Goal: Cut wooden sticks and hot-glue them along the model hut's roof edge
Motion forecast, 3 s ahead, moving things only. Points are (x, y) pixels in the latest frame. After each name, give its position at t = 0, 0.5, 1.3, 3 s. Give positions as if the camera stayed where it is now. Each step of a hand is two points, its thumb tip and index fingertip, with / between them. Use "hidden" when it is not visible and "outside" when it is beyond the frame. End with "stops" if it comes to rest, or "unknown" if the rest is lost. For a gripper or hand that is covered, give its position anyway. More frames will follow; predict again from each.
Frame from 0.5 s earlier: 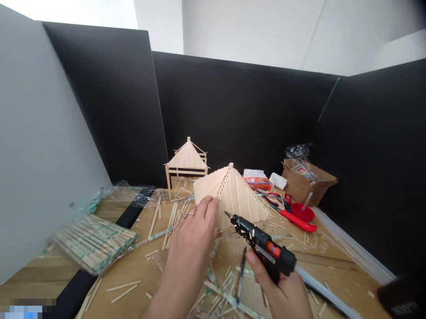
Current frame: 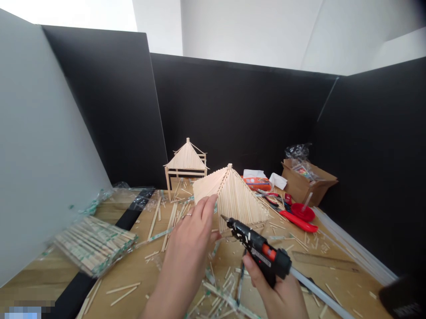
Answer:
black hot glue gun: (260, 249) (253, 230) (256, 248) (271, 260)
right hand: (247, 255)/(247, 256) (242, 235)/(238, 239) (243, 256)/(243, 249) (258, 265)/(256, 264)

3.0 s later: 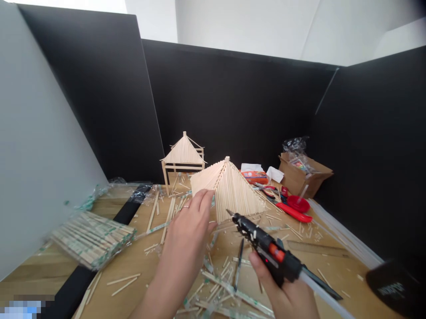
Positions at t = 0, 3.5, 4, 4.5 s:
black hot glue gun: (268, 249) (346, 262) stops
left hand: (208, 219)/(214, 195) (214, 201)/(209, 177) stops

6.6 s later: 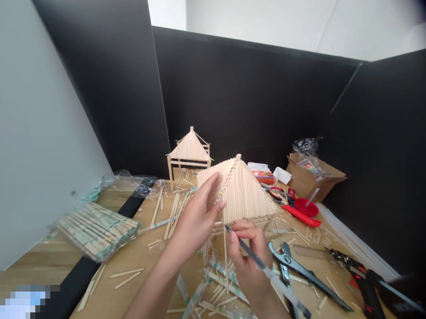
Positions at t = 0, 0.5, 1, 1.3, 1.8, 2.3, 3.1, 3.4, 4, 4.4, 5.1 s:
black pen: (256, 259) (256, 259) (258, 258) (258, 258) (260, 258) (263, 266) (272, 245) stops
blue-grey cutting pliers: (293, 265) (293, 265) (293, 265) (293, 265) (293, 265) (293, 265) (293, 265) (293, 265) (294, 267) (319, 303) (306, 298)
wooden stick: (226, 249) (225, 249) (226, 249) (226, 249) (227, 248) (226, 249) (256, 238) (272, 238) (279, 248) (297, 275) (305, 288)
left hand: (223, 200)/(220, 175) (222, 200)/(220, 175) (223, 201)/(221, 175) (223, 200)/(222, 175) (223, 200)/(222, 175) (223, 200)/(221, 175) (241, 223)/(238, 200) (280, 251)/(290, 253) (277, 253)/(284, 261) (291, 271)/(300, 287) (283, 272)/(303, 302)
right hand: (234, 235)/(237, 238) (234, 235)/(236, 238) (235, 234)/(238, 237) (235, 234)/(237, 236) (239, 235)/(241, 238) (265, 254)/(249, 244) (248, 271)/(240, 266) (272, 274)/(270, 256) (310, 291)/(301, 269) (323, 305)/(325, 275) (320, 300)/(315, 266)

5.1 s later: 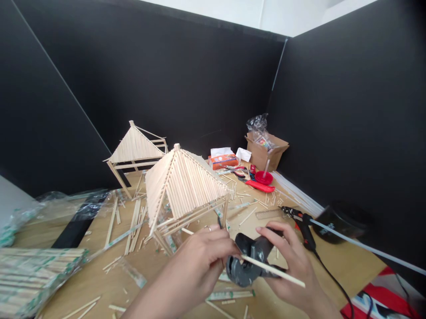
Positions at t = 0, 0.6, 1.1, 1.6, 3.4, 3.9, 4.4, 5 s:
blue-grey cutting pliers: (250, 262) (257, 243) (263, 249) (257, 247) (252, 237) stops
wooden stick: (244, 257) (245, 241) (246, 262) (247, 259) (202, 242) (179, 234) (167, 211) (169, 207)
left hand: (226, 250)/(242, 270) (242, 249)/(243, 260) (254, 242)/(258, 253) (255, 251)/(252, 248) unknown
right hand: (266, 256)/(258, 231) (278, 256)/(268, 237) (269, 260)/(268, 264) (262, 259)/(270, 269) (200, 252)/(203, 257) (177, 237)/(183, 244) (184, 229)/(185, 233) (178, 218)/(173, 219)

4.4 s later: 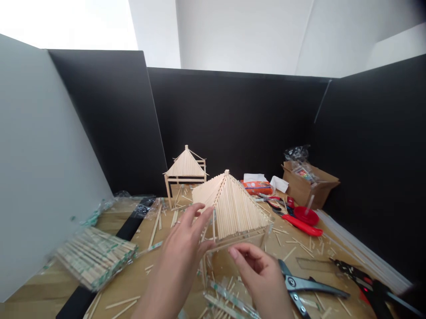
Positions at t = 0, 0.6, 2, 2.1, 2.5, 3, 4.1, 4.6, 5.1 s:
left hand: (203, 234)/(213, 210) (200, 234)/(213, 210) (204, 233)/(213, 212) (206, 235)/(214, 213) (208, 237)/(214, 214) (210, 236)/(213, 213) stops
right hand: (230, 249)/(227, 254) (225, 237)/(219, 237) (222, 235)/(216, 230) (231, 235)/(222, 227) (269, 227)/(259, 217) (248, 237)/(235, 232) unknown

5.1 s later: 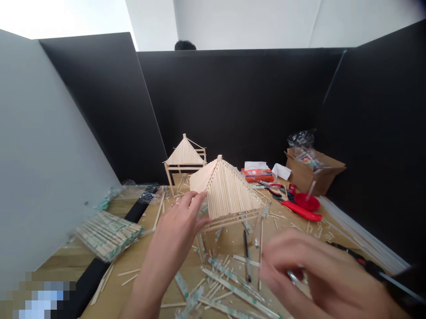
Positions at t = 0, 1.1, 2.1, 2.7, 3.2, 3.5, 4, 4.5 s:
black hot glue gun: (363, 263) (364, 271) (259, 253) (247, 245) (245, 234) (238, 224) (240, 237) (237, 225)

